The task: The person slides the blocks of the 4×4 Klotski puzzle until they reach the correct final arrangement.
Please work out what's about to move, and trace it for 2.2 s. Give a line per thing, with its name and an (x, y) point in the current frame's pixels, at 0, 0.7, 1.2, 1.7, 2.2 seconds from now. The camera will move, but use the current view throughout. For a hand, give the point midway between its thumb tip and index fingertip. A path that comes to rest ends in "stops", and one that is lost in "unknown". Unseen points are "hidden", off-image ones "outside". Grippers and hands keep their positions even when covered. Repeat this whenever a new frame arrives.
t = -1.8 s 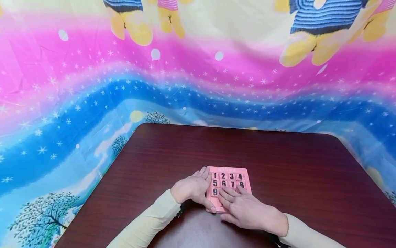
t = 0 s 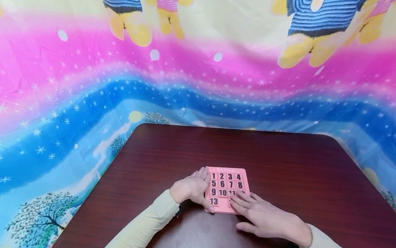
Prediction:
pink number 14 tile: (232, 203) (228, 203) (223, 202) stops
right hand: (234, 215) (233, 217) (230, 215) (247, 216) unknown

